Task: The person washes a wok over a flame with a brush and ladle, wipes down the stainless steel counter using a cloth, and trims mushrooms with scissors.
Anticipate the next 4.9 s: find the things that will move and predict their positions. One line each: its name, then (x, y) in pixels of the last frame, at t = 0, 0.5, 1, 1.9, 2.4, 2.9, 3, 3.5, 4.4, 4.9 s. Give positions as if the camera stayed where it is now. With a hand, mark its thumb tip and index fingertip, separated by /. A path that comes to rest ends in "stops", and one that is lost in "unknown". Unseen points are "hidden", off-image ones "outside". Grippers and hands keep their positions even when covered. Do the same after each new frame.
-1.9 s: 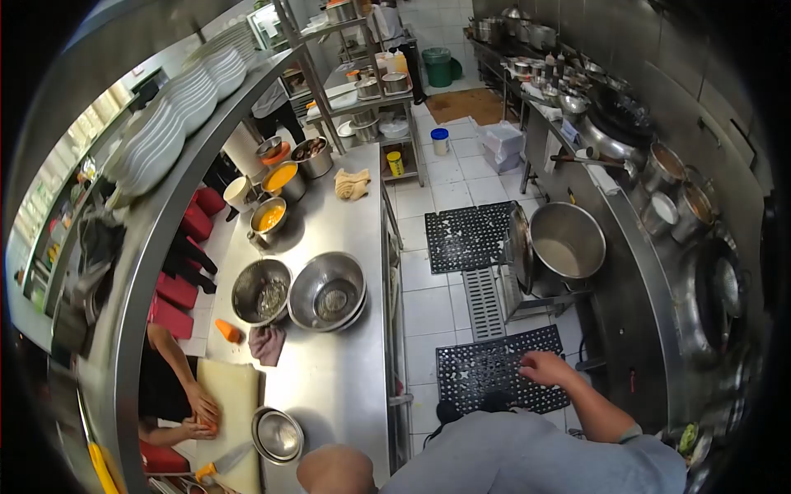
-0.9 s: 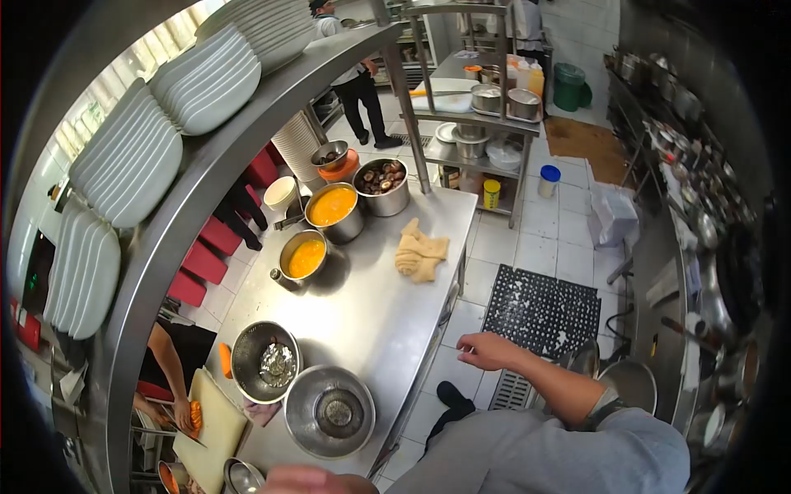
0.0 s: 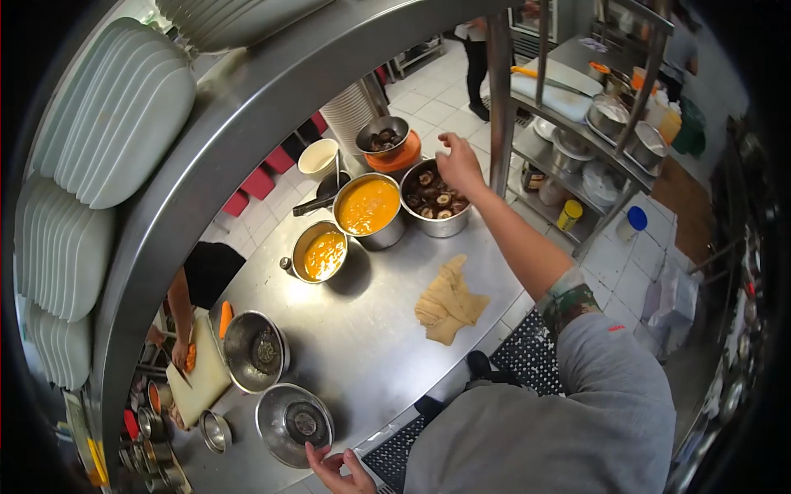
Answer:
small steel bowl of dark mushrooms: (382, 136) (399, 132) (404, 206) (247, 482) hidden hidden hidden hidden hidden hidden
light pink cloth: hidden hidden (177, 416) (177, 416) (177, 416) (183, 423) (188, 411) (186, 425) (184, 460) (197, 438)
left hand: (346, 454)/(305, 445) (353, 470)/(321, 467) (349, 468)/(322, 465) outside outside outside outside outside stops
right hand: (437, 153)/(442, 139) (425, 139)/(434, 130) (423, 230)/(421, 214) outside outside (174, 429)/(169, 423) (183, 419)/(180, 415) (185, 437)/(183, 432) (188, 468)/(187, 466) (190, 448)/(189, 445)

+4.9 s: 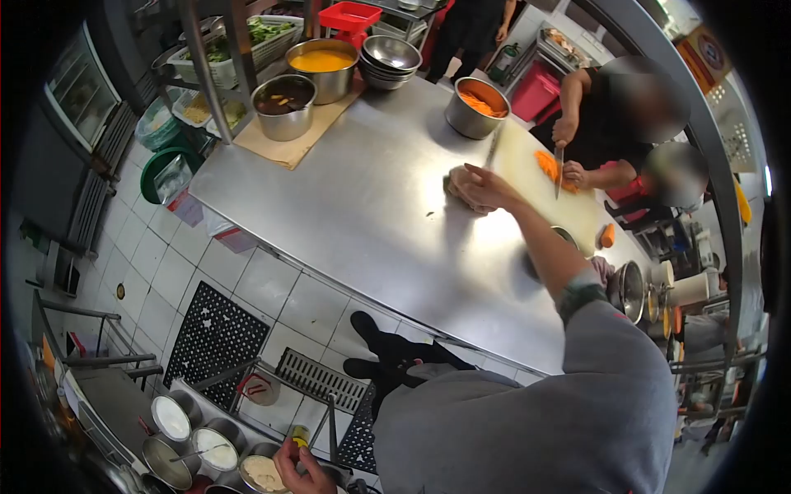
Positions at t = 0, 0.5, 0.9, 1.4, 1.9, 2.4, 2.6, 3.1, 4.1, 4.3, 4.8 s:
light pink cloth: (465, 188) (499, 206) (464, 273) (450, 315) (457, 227) (417, 314) (490, 227) (386, 159) (520, 337) (521, 323) (538, 314)
left hand: (301, 450)/(291, 442) (330, 445)/(319, 435) (372, 428)/(361, 417) (432, 423)/(420, 417) (419, 461)/(409, 455) outside outside (296, 446)/(284, 437) (211, 171)/(215, 161) (250, 153)/(256, 140) (333, 227)/(343, 213)
right hand: (463, 185)/(457, 178) (497, 212)/(491, 204) (490, 275)/(479, 257) (469, 328)/(451, 319) (460, 243)/(457, 221) (443, 324)/(423, 306) (493, 250)/(491, 228) (382, 168)/(390, 158) (520, 342)/(512, 342) (517, 324)/(523, 316) (541, 327)/(541, 317)

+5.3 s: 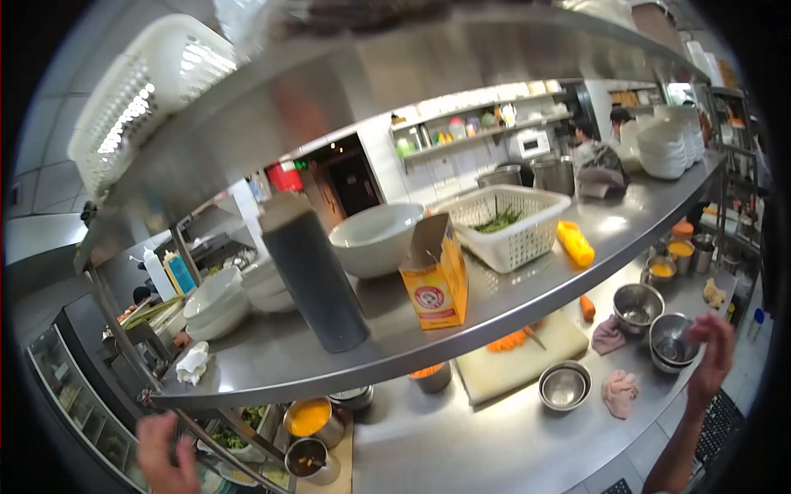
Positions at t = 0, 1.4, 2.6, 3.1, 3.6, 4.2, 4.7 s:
white perforated plastic basket: (148, 105) (114, 121) outside (398, 481) (397, 471) stops
steel bowl of brown mushrooms: hidden hidden (406, 476) (399, 454) stops
black-handled scissors: hidden hidden outside (390, 493) (392, 485) outside hidden
left hand: (188, 449)/(178, 429) (87, 367)/(69, 342) (333, 479)/(355, 478) (352, 484)/(349, 468) outside/(403, 493) outside (252, 474)/(242, 457)

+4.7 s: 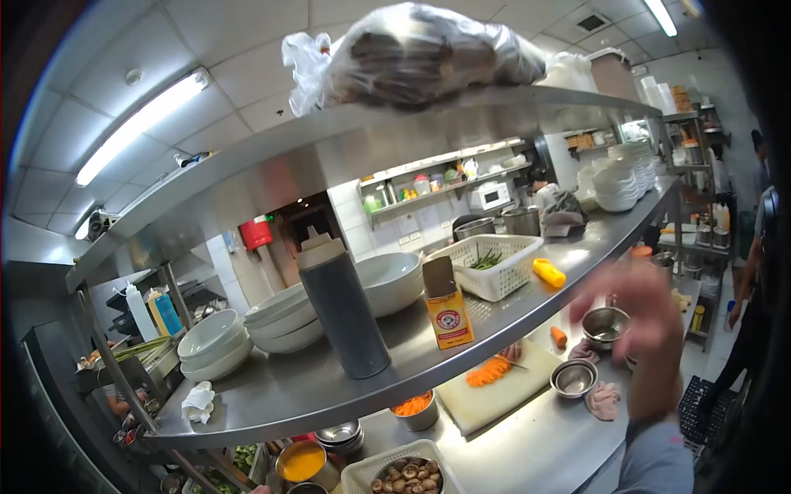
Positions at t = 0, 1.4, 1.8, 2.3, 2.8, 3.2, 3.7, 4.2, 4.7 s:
clear plastic bag of mushrooms: (414, 59) (594, 78) (707, 422) (542, 454) (531, 452) (522, 456) (525, 464) (530, 459) (530, 459)
left hand: outside/(269, 490) (391, 125)/(490, 93) (587, 415)/(641, 398) (513, 422)/(530, 416) (490, 404)/(489, 401) (526, 473)/(525, 466) outside outside outside

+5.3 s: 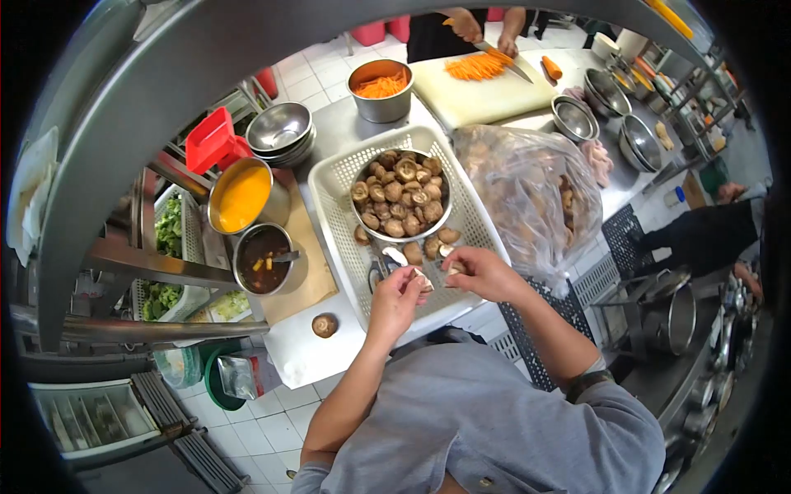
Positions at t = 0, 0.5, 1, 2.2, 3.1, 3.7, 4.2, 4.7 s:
black-handled scissors: (377, 268) (377, 268) (377, 268) (377, 268) (392, 263) (337, 361) (327, 374) (327, 375)
whole brown mushroom: (324, 325) (324, 325) (324, 325) (288, 344) (267, 365) (302, 347) (302, 359) (301, 355)
empty steel bowl: (278, 127) (281, 118) (283, 109) (329, 349) (310, 325) stops
left hand: (422, 281)/(424, 273) (347, 321)/(332, 309) (301, 476)/(288, 409) (283, 360)/(278, 347) (272, 368)/(261, 352) (290, 364)/(287, 341) (287, 367)/(296, 354) (286, 361)/(295, 353)
right hand: (449, 286)/(448, 270) (314, 120)/(319, 119) (291, 96)/(296, 87) (357, 359)/(368, 361) (402, 290)/(415, 282) (361, 383)/(360, 358) (334, 395)/(347, 374) (327, 394)/(349, 384)

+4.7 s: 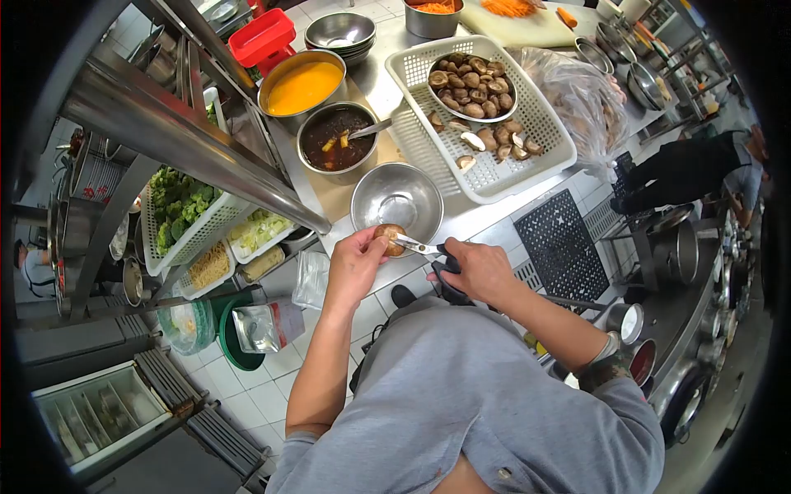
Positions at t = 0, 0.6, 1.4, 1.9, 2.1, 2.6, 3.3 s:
black-handled scissors: (431, 252) (443, 263) (474, 248) (503, 233) (570, 207) (615, 103) (562, 131)
whole brown mushroom: (391, 240) (375, 221) (440, 211) (456, 185) (490, 156) hidden hidden
left hand: (385, 237)/(390, 231) (368, 228)/(364, 209) (435, 212)/(431, 196) (451, 184)/(449, 170) (486, 152)/(470, 136) (586, 163)/(581, 147) (559, 118)/(545, 113)
right hand: (434, 276)/(456, 261) (440, 287)/(444, 282) (474, 277)/(475, 265) (506, 250)/(517, 257) (575, 217)/(572, 233) (615, 115)/(620, 116) (586, 149)/(588, 131)

